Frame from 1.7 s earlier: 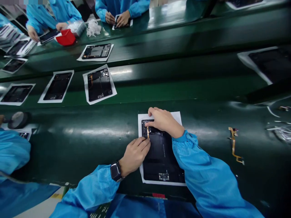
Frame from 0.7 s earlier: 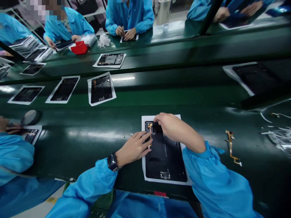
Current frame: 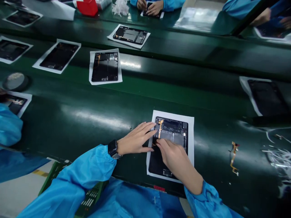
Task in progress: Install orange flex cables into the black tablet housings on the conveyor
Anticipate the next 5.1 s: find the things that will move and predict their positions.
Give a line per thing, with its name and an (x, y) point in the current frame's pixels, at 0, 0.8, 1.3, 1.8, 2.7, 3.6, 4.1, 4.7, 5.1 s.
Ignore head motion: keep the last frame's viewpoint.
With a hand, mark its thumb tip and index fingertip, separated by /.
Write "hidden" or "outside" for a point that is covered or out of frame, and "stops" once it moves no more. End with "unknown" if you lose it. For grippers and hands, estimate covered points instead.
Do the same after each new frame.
black tablet housing on white sheet: (169, 148) (169, 148) (169, 148) (169, 148) (169, 148) (150, 123) (129, 71) stops
black tablet housing on white sheet: (268, 98) (268, 98) (268, 98) (268, 98) (268, 98) (268, 98) (268, 98) (248, 87) (245, 105)
orange flex cable: (160, 131) (163, 131) (163, 130) (165, 131) (162, 129) (136, 111) (120, 67) stops
orange flex cable: (233, 159) (233, 159) (233, 159) (233, 159) (233, 159) (231, 156) hidden hidden (275, 158)
right hand: (161, 145)/(157, 145) (156, 144)/(155, 145) (159, 144)/(159, 146) (158, 145)/(157, 145) (156, 144)/(155, 146) (240, 141)/(238, 142) unknown

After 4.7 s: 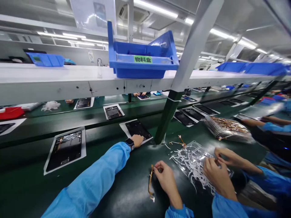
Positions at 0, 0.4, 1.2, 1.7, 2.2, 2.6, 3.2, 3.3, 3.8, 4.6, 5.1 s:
black tablet housing on white sheet: (138, 130) (132, 145) outside stops
orange flex cable: hidden (154, 172) outside outside outside outside outside outside outside outside outside
left hand: (145, 145)/(144, 141) (127, 159)/(130, 157) outside outside outside outside outside outside outside outside outside

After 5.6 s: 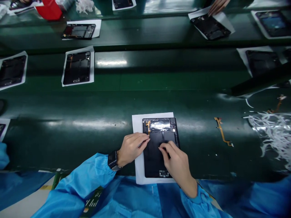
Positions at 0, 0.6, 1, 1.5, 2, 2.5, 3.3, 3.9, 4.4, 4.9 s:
left hand: (148, 141)/(150, 139) (148, 141)/(150, 139) (148, 141)/(150, 140) (148, 141)/(151, 139) (149, 141)/(151, 139) (149, 141)/(152, 139) (147, 146)/(151, 143) (149, 147)/(151, 145) stops
right hand: (163, 148)/(160, 149) (157, 145)/(155, 146) (168, 149)/(168, 154) (196, 151)/(196, 158) (227, 184)/(226, 192) (198, 187)/(198, 190) (147, 122)/(151, 120) (149, 123)/(153, 121) (149, 123)/(153, 121) (163, 131)/(155, 131)

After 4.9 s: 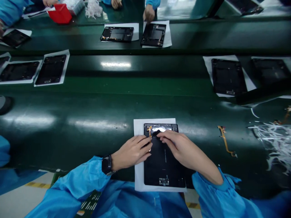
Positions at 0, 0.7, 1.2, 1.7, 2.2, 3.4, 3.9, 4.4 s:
black tablet housing on white sheet: (164, 155) (164, 155) (164, 155) (164, 155) (164, 155) (160, 151) (130, 111) (105, 77)
orange flex cable: (150, 134) (154, 139) (157, 138) (157, 138) (157, 138) (148, 137) (123, 100) (96, 71)
orange flex cable: hidden hidden hidden hidden hidden (210, 149) (211, 144) (208, 140)
left hand: (150, 153)/(152, 146) (146, 159)/(148, 152) (144, 158)/(148, 143) (143, 158)/(148, 141) (143, 158)/(148, 142) (149, 125)/(148, 121) (131, 83)/(131, 84) (160, 62)/(158, 61)
right hand: (165, 137)/(157, 136) (157, 156)/(153, 153) (151, 156)/(146, 154) (150, 158)/(146, 154) (148, 155)/(145, 154) (189, 148)/(186, 152) (206, 129)/(203, 128) (209, 129)/(205, 130)

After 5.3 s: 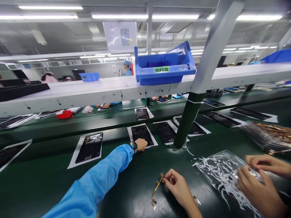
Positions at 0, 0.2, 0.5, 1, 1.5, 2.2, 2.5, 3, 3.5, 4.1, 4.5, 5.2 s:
black tablet housing on white sheet: (142, 136) (140, 146) (137, 170) outside stops
orange flex cable: (156, 189) (155, 183) (179, 189) (134, 208) (118, 193) (122, 187) (121, 190) (121, 190) (122, 188) (124, 188) (122, 186) (118, 192)
right hand: (163, 178)/(165, 180) (165, 175)/(164, 173) (180, 183)/(181, 183) (137, 203)/(138, 206) (124, 182)/(124, 184) (127, 178)/(129, 175) (127, 181)/(129, 175) (127, 179)/(128, 176) (126, 180)/(130, 175) (126, 180)/(131, 174) (133, 176)/(128, 179) (123, 208)/(122, 213)

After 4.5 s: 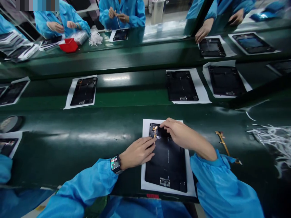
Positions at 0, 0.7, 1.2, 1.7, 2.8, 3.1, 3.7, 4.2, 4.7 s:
black tablet housing on white sheet: (166, 157) (166, 157) (166, 157) (166, 157) (164, 155) (162, 153) (133, 114) (114, 91) (114, 91)
black tablet housing on white sheet: (182, 85) (182, 85) (182, 85) (182, 85) (182, 85) (182, 85) (182, 85) (182, 85) (142, 89)
orange flex cable: (155, 135) (158, 137) (160, 137) (160, 137) (154, 137) (150, 136) (122, 105) (107, 87) (107, 87)
orange flex cable: (225, 147) (225, 147) (225, 147) (225, 147) (225, 147) (212, 147) (188, 147) (183, 143) (183, 142)
left hand: (153, 154)/(156, 147) (144, 157)/(147, 150) (146, 163)/(149, 155) (146, 161)/(149, 155) (155, 126)/(154, 121) (154, 121)/(153, 123) (129, 89)/(129, 90) (145, 91)/(144, 89) (147, 101)/(149, 102)
right hand: (167, 128)/(159, 129) (156, 151)/(154, 153) (154, 152)/(149, 151) (152, 154)/(148, 152) (181, 147)/(178, 144) (217, 134)/(217, 134) (192, 136)/(189, 137) (198, 135)/(194, 136) (200, 136)/(195, 135)

